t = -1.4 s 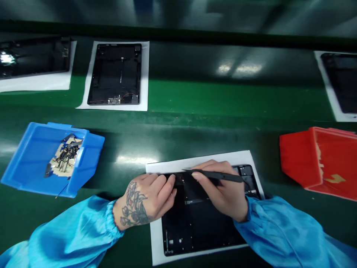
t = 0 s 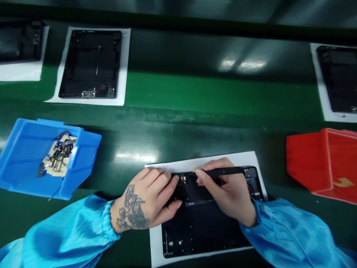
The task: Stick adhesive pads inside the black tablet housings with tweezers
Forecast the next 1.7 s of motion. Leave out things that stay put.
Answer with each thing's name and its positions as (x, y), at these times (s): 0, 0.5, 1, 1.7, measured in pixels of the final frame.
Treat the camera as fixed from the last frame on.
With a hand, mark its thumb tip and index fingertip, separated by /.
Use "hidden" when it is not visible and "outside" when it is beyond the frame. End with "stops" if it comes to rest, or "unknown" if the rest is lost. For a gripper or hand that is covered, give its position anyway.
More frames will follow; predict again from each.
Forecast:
black tweezers: (218, 172) (219, 173) (219, 175) (219, 180)
left hand: (177, 200)/(178, 179) (179, 199)/(183, 176) (176, 200)/(186, 180) (173, 195)/(180, 178)

